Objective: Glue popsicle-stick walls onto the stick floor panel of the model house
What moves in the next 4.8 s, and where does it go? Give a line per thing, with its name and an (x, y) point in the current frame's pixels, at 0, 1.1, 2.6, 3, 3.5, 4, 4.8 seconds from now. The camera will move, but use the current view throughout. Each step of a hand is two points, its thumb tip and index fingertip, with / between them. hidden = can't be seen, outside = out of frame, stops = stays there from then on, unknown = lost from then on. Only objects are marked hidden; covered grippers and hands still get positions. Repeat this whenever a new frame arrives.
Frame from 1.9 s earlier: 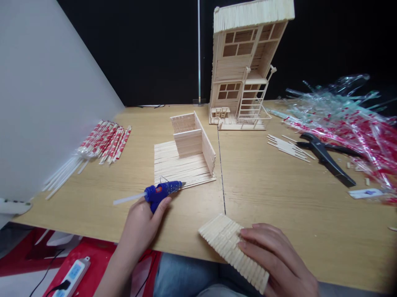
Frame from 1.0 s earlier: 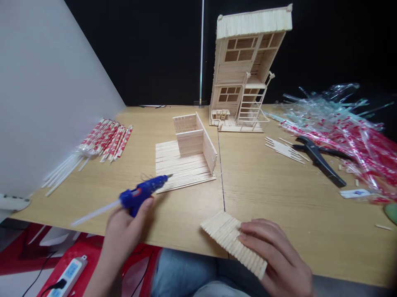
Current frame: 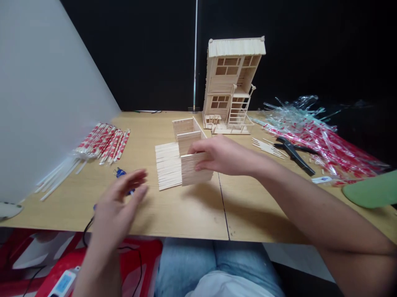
popsicle-stick wall panel: (196, 168) (196, 163) (203, 163) (203, 163) (202, 163) stops
right hand: (199, 166)/(193, 161) (218, 150)/(211, 140) (215, 154)/(210, 146) (215, 154)/(210, 147) (211, 156)/(207, 150) (206, 157)/(207, 156) (207, 157)/(208, 156)

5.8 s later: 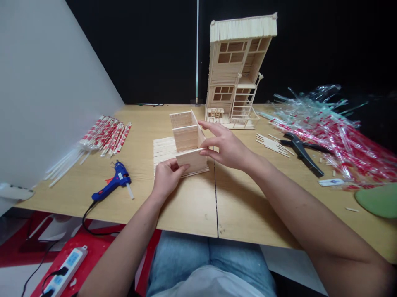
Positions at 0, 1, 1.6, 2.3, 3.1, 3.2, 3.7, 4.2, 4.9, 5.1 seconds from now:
blue hot glue gun: (120, 176) (120, 176) (120, 176) (117, 178) (286, 189) (289, 185) (267, 175) (244, 168) (224, 142) (224, 143)
popsicle-stick wall panel: (192, 163) (192, 162) (193, 163) (191, 161) (191, 161) (191, 161) (197, 157) stops
left hand: (190, 165)/(189, 160) (192, 166)/(190, 159) (188, 165)/(182, 153) (111, 189)/(107, 181) (245, 212)/(255, 194) (226, 191)/(232, 179) (198, 154)/(199, 148) (200, 154)/(200, 152) (206, 154)/(204, 154) (207, 156)/(204, 151)
right hand: (201, 151)/(201, 151) (205, 150)/(202, 146) (203, 153)/(195, 144) (220, 163)/(214, 148) (256, 198)/(245, 186) (262, 195)/(251, 182) (252, 180)/(243, 181) (233, 168)/(227, 174) (209, 151)/(211, 151) (210, 151)/(211, 149)

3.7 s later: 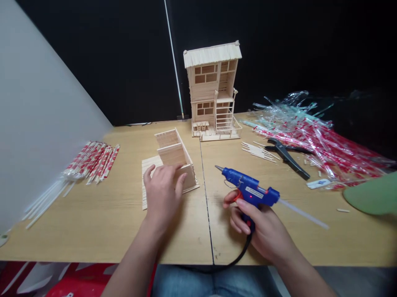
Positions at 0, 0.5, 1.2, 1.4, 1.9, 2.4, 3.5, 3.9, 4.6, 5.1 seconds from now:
blue hot glue gun: (251, 190) (230, 184) (209, 158) (209, 159) (209, 159) (205, 160) (205, 158) (226, 168) (222, 183) (221, 182)
left hand: (183, 174)/(183, 168) (185, 174)/(185, 172) (191, 174)/(190, 173) (194, 175)/(191, 169) (195, 176)/(191, 169) (194, 176)/(191, 169) (189, 171)/(192, 172) (189, 170)/(187, 173) stops
right hand: (236, 199)/(229, 200) (217, 188)/(213, 193) (194, 170)/(197, 169) (195, 169)/(197, 167) (198, 170)/(198, 166) (195, 171)/(197, 166) (193, 171)/(197, 165) (209, 170)/(207, 174) (216, 182)/(208, 196) (213, 179)/(205, 197)

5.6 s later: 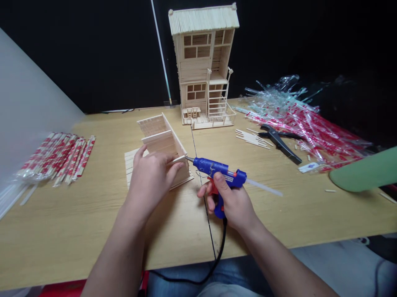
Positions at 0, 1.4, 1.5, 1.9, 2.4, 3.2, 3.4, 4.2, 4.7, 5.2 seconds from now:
blue hot glue gun: (220, 172) (220, 174) (220, 174) (219, 175) (218, 177) (217, 179) stops
right hand: (214, 171)/(207, 194) (215, 172)/(207, 194) (215, 172)/(207, 193) (214, 173)/(208, 192) (212, 174)/(207, 196) (207, 179)/(205, 197) stops

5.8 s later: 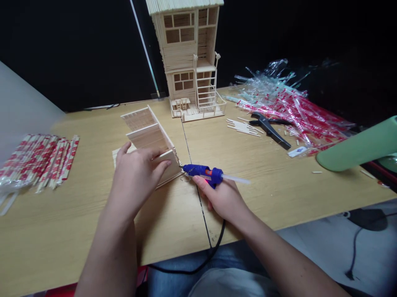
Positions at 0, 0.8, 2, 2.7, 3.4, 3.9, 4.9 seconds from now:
blue hot glue gun: (205, 173) (202, 174) (201, 174) (238, 156) (232, 156) stops
popsicle-stick wall panel: (168, 169) (168, 169) (167, 169) (166, 168) (160, 168) stops
left hand: (168, 160)/(167, 157) (168, 160)/(165, 156) (168, 162)/(165, 155) (167, 163)/(164, 159) (171, 170)/(165, 161) (173, 167)/(164, 158) (165, 161)/(161, 160)
right hand: (195, 176)/(194, 186) (194, 177)/(193, 182) (193, 179)/(192, 182) (231, 154)/(240, 169) (187, 179)/(171, 158) (189, 186)/(175, 158) (185, 181)/(172, 149)

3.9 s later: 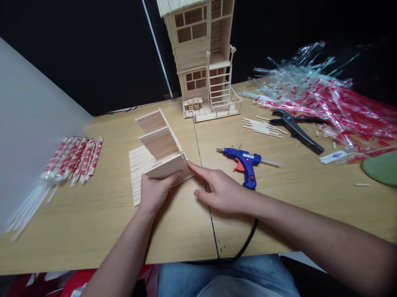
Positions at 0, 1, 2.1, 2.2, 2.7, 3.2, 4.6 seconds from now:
left hand: (182, 170)/(174, 160) (173, 165)/(170, 163) stops
right hand: (197, 191)/(184, 161) (193, 186)/(180, 153) stops

